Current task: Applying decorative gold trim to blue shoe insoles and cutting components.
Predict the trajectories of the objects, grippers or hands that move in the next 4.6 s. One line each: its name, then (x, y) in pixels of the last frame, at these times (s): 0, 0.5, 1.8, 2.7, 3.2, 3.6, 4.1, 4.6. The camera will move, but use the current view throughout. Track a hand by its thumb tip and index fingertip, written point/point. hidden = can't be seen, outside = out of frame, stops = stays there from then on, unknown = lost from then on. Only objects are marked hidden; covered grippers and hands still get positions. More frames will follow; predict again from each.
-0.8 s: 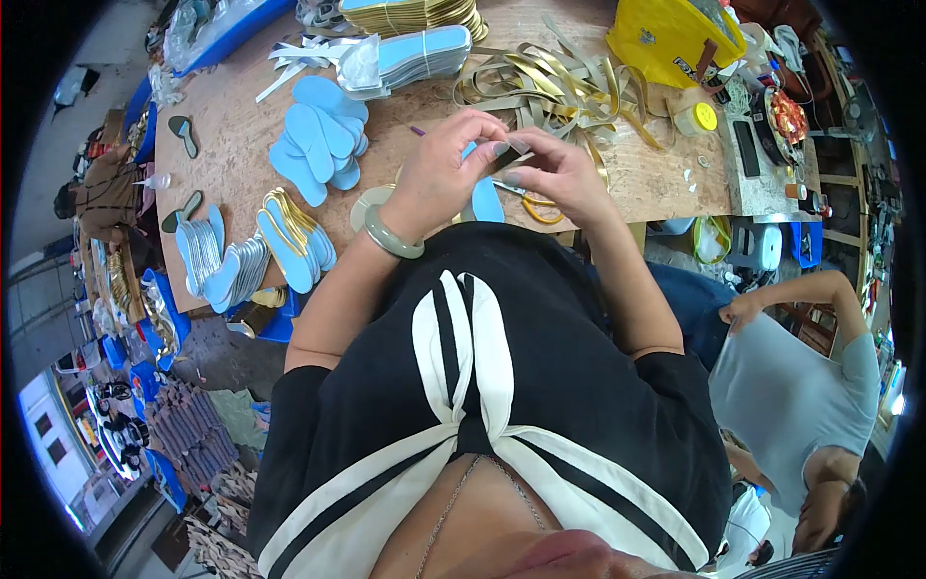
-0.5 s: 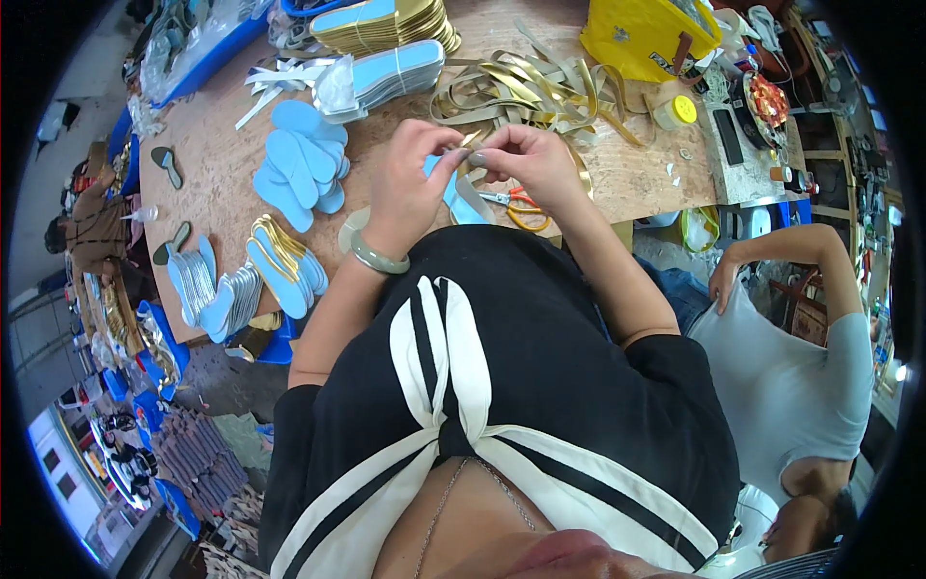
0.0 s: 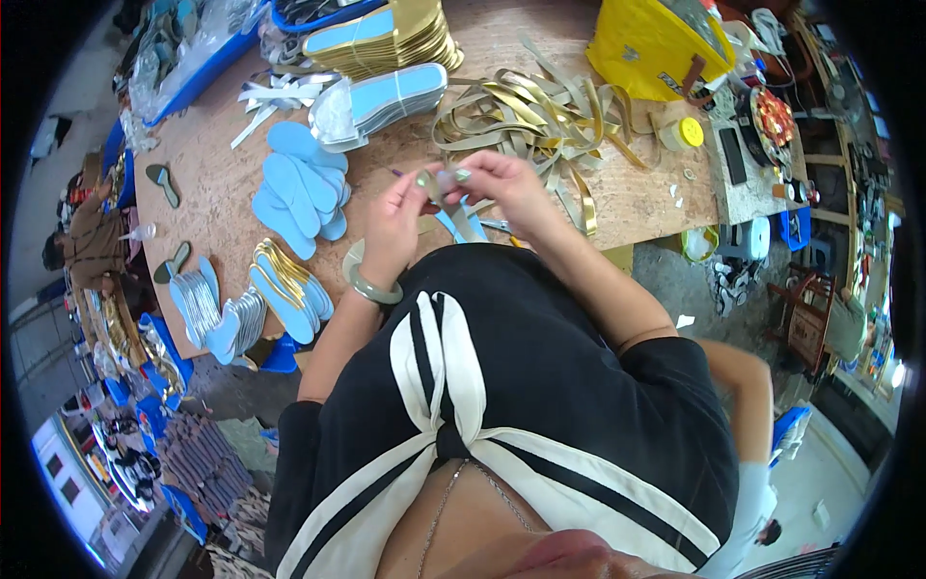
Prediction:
gold trim strip: (454, 211) (393, 157) (394, 150) (388, 157) (441, 349) (355, 444) (385, 405) (337, 350)
clear backing film strip: hidden (660, 183) (598, 227) (612, 343) (661, 345) (526, 365) (580, 405) (629, 371)
left hand: (425, 181)/(436, 167) (198, 178)/(201, 168) (454, 164)/(470, 159) (125, 54)/(139, 43) (245, 419)/(283, 350) (174, 559)/(185, 553) (108, 374)/(114, 374) (104, 392)/(117, 373)
right hand: (469, 168)/(460, 171) (789, 206)/(788, 197) (469, 232)/(473, 229) (722, 415)/(723, 410) (509, 257)/(513, 203) (487, 347)/(479, 343) (571, 402)/(565, 397) (607, 391)/(612, 392)

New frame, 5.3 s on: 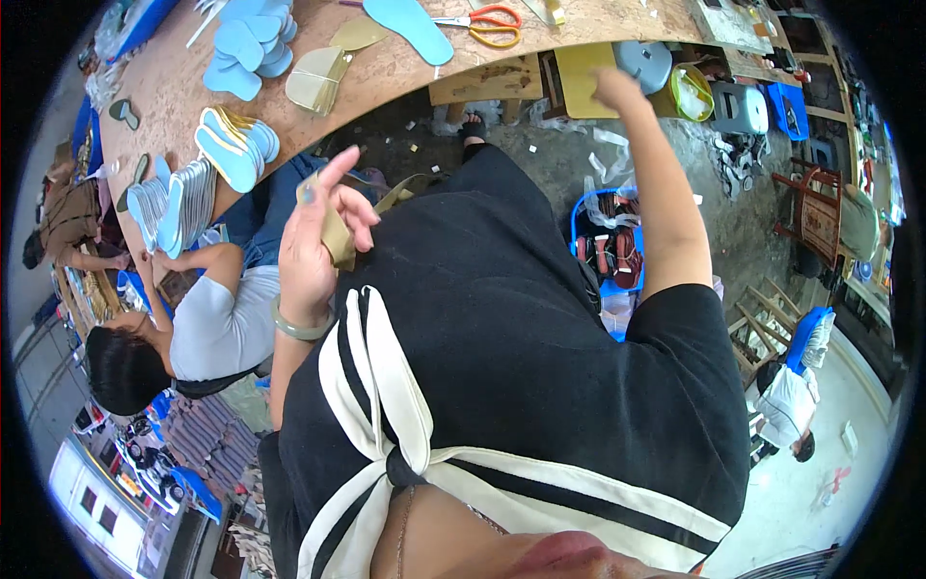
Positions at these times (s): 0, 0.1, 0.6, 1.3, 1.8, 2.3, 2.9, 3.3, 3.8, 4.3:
gold trim strip: (339, 234) (343, 233) (444, 107) (318, 234) (284, 144) (340, 94) (376, 106) (379, 103) (379, 99) (321, 98)
orange-handled scissors: (480, 23) (480, 23) (480, 23) (480, 23) (475, 29) (493, 23) (463, 79) (466, 55) outside outside
left hand: (309, 183)/(344, 152) (323, 181)/(352, 147) (388, 190)/(403, 203) (247, 212)/(273, 176) (280, 148)/(302, 127) (349, 103)/(365, 93) (383, 119)/(398, 112) (389, 115)/(404, 108) (374, 104)/(386, 99) (333, 104)/(281, 111)
right hand: (598, 93)/(596, 83) (597, 69)/(601, 68) outside (385, 101)/(380, 92) (481, 36)/(481, 14) (508, 27)/(479, 36) (488, 112)/(442, 83) (493, 86)/(450, 65) (480, 14)/outside (441, 27)/(443, 23)

